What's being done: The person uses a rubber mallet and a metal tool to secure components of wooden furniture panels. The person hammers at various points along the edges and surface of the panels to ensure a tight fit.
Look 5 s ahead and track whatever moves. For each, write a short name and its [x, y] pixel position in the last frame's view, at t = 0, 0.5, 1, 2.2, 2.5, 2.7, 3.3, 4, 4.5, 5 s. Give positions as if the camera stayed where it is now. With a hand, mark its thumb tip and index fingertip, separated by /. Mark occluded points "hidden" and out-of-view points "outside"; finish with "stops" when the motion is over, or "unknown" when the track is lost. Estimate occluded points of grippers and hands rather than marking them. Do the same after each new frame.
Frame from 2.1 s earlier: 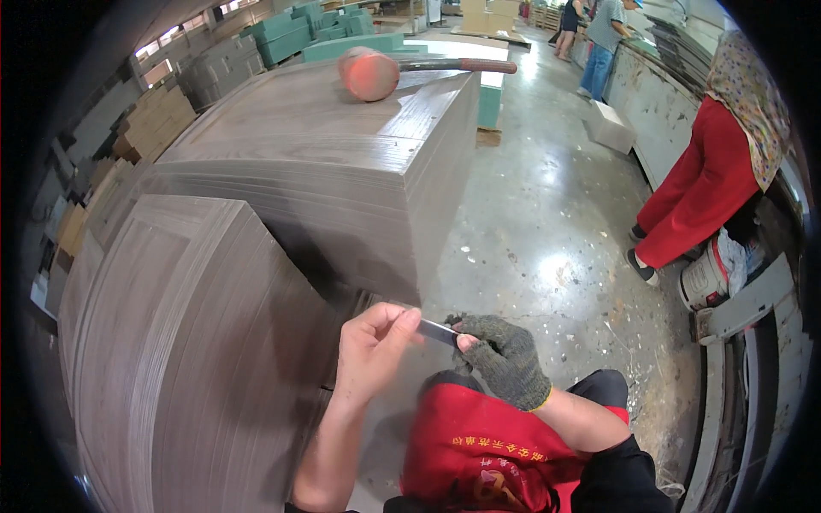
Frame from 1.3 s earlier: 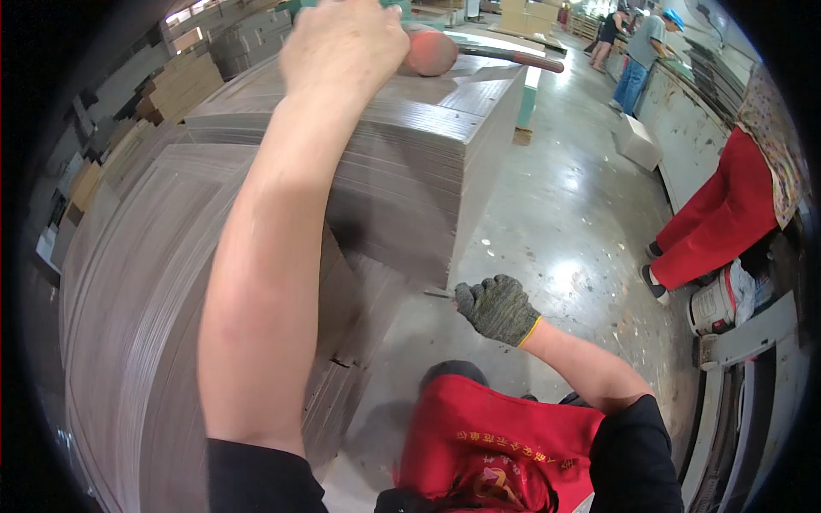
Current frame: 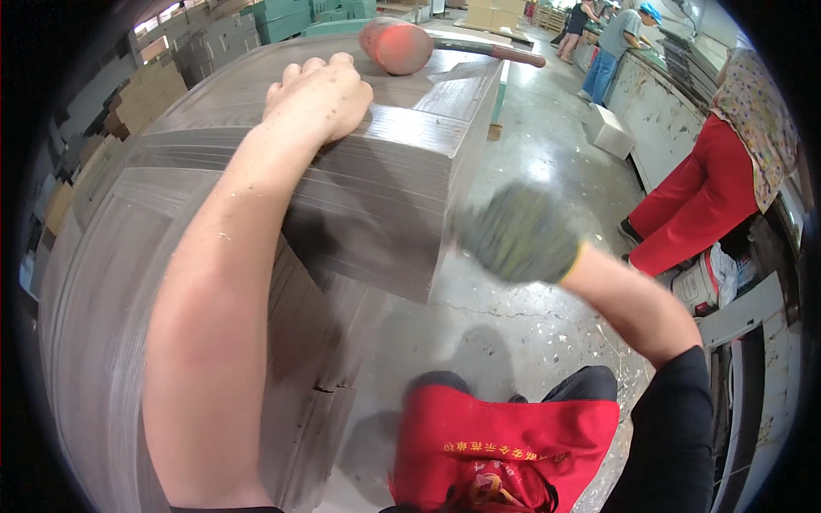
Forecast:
flat metal scraper blade: hidden hidden hidden hidden [435, 265] [433, 282] [429, 319] [426, 319] [425, 319] [425, 304]
right hand: [485, 231]/[472, 213] [537, 75]/[531, 39] [480, 131]/[479, 114] [491, 203]/[475, 172] [476, 238]/[470, 219] [553, 120]/[541, 87] [467, 323]/[459, 304] [475, 257]/[464, 235] [448, 329]/[447, 313] [476, 272]/[462, 254]

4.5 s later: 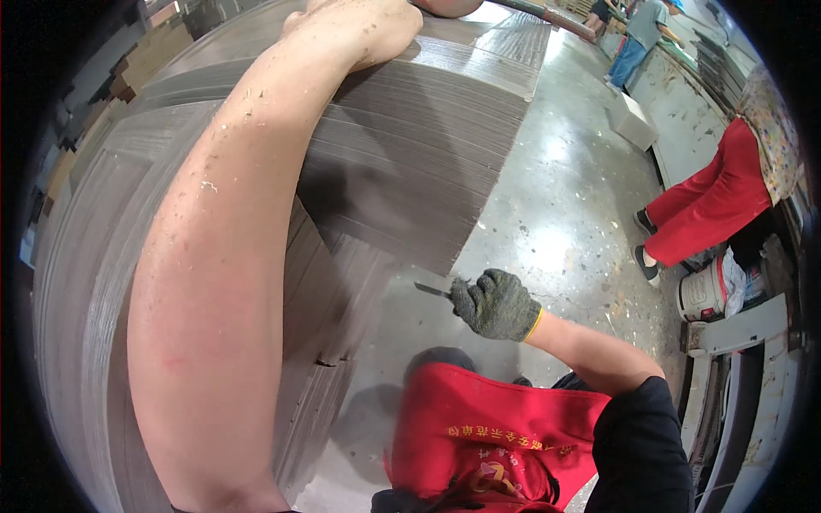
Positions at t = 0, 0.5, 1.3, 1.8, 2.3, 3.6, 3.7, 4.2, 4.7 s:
flat metal scraper blade: [439, 292] [443, 277] [454, 235] [461, 23] [471, 32] stops
left hand: [387, 11]/[369, 7] [392, 13]/[378, 11] [386, 18]/[363, 22] [378, 19]/[356, 21] [383, 19]/[363, 20] outside outside [460, 236]/[394, 215] [452, 235]/[398, 219]
right hand: [464, 305]/[464, 288] [506, 246]/[493, 225] [522, 216]/[517, 182] [505, 25]/[511, 20] [429, 260]/[428, 202] [478, 352]/[474, 324] [487, 358]/[481, 325] [513, 358]/[511, 335] [512, 364]/[507, 340]

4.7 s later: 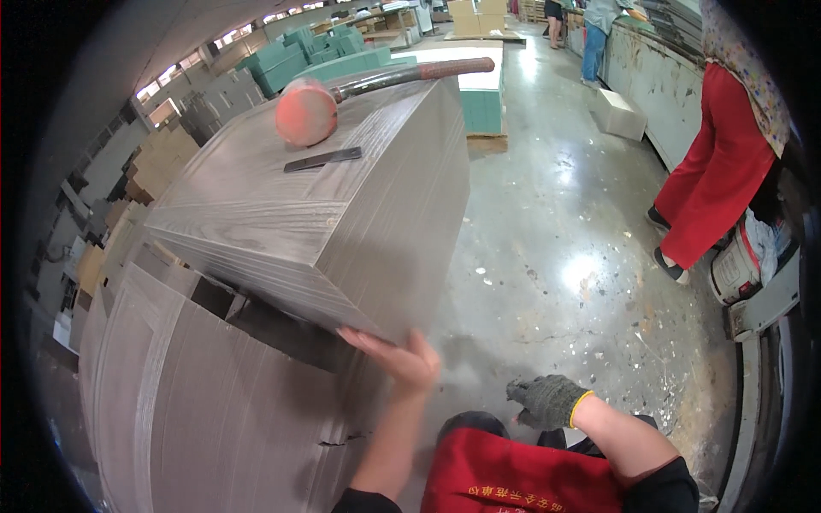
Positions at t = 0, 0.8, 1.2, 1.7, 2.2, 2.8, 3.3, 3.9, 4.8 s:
left hand: [410, 324]/[346, 327] [424, 356]/[379, 346] [426, 347]/[435, 354] [403, 320]/[332, 302] [383, 266]/[300, 249] [371, 234]/[281, 211] [364, 263]/[274, 252] [424, 362]/[378, 354] [305, 251]/[286, 203]
right hand: [519, 421]/[514, 397] [528, 412]/[524, 389] [532, 410]/[527, 383] [525, 413]/[520, 391] [511, 419]/[506, 393] [517, 411]/[511, 391] [513, 412]/[508, 389] [511, 412]/[505, 389] [498, 415]/[487, 394]

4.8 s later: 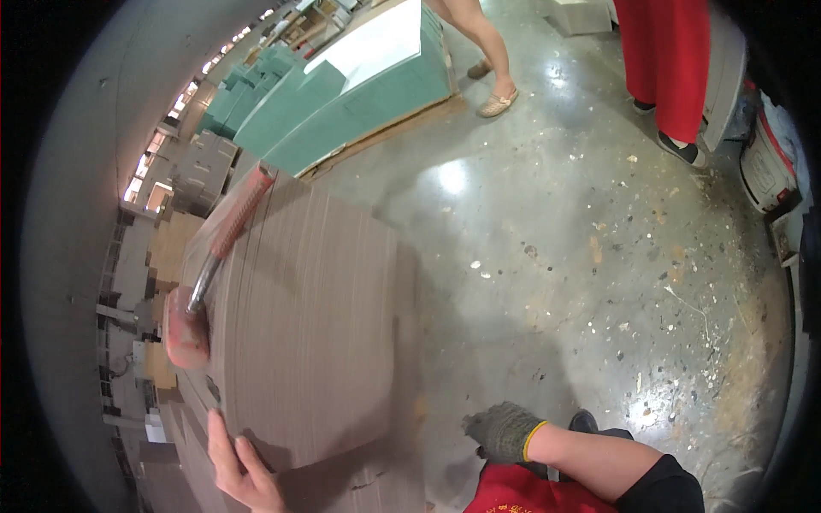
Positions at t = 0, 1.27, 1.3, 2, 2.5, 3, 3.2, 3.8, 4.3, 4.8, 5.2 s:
rubber mallet with red head: [203, 285] [203, 285] [203, 285] [376, 283] [346, 263] [463, 210] [434, 238] [354, 284] [367, 283] [358, 275] [314, 302]
left hand: [240, 439]/[215, 415] [315, 483]/[302, 455] [313, 487]/[302, 459] [262, 212]/[272, 225] stops
right hand: [482, 451]/[474, 429] [229, 331]/[249, 316] [225, 333]/[245, 319] [365, 315]/[361, 325] [326, 289]/[324, 311] [449, 245]/[435, 268] [423, 272]/[408, 292] [314, 307]/[340, 334] [338, 299]/[358, 326] [344, 298]/[342, 316] [260, 338]/[290, 347]

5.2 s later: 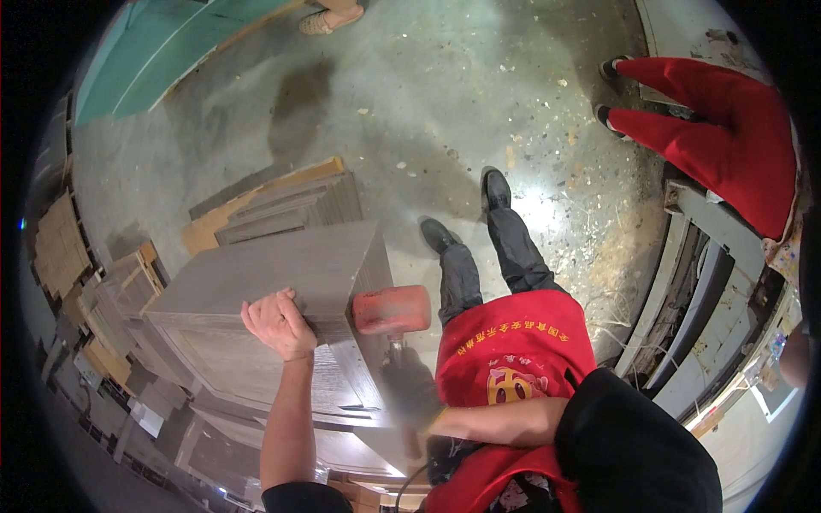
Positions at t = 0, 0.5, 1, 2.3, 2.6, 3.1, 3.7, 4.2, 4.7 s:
rubber mallet with red head: [395, 341] [404, 326] [421, 267] [406, 258] [412, 255] [421, 249] [409, 256] [441, 252] [235, 397]
left hand: [283, 296]/[293, 294] [283, 298]/[294, 297] [280, 302]/[291, 301] [277, 305]/[289, 307] [277, 308]/[290, 308] [279, 303]/[291, 302] [279, 308]/[290, 308] [291, 284]/[296, 292] [310, 368]/[294, 375]
right hand: [375, 375]/[386, 363] [383, 353]/[395, 347] [399, 278]/[398, 286] [392, 275]/[398, 280] [400, 270]/[406, 274] [407, 266]/[415, 270] [402, 270]/[407, 275] [457, 254]/[456, 261] [383, 325]/[326, 283]

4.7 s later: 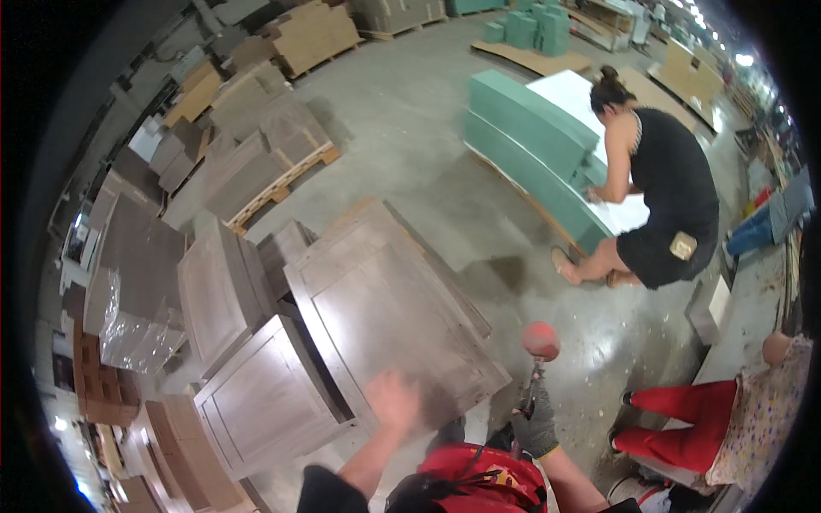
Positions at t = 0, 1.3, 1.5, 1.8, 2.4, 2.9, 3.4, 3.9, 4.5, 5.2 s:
rubber mallet with red head: [538, 369] [428, 322] stops
flat metal scraper blade: hidden hidden hidden hidden [607, 436] [607, 437] [605, 442] [624, 440] [627, 450] [622, 452]
left hand: [418, 385]/[399, 374] [420, 395]/[411, 396] [436, 387]/[430, 386] [523, 398]/[518, 400] [429, 344]/[400, 332] [412, 342]/[403, 341] [368, 315]/[354, 305] unknown
right hand: [519, 411]/[534, 378] [607, 436]/[612, 427] [613, 423]/[619, 412] [567, 408]/[566, 389] [591, 427]/[577, 429] [593, 433]/[578, 440] [590, 437]/[574, 438] [612, 440]/[596, 437] [616, 449]/[601, 448] [611, 451]/[595, 453]

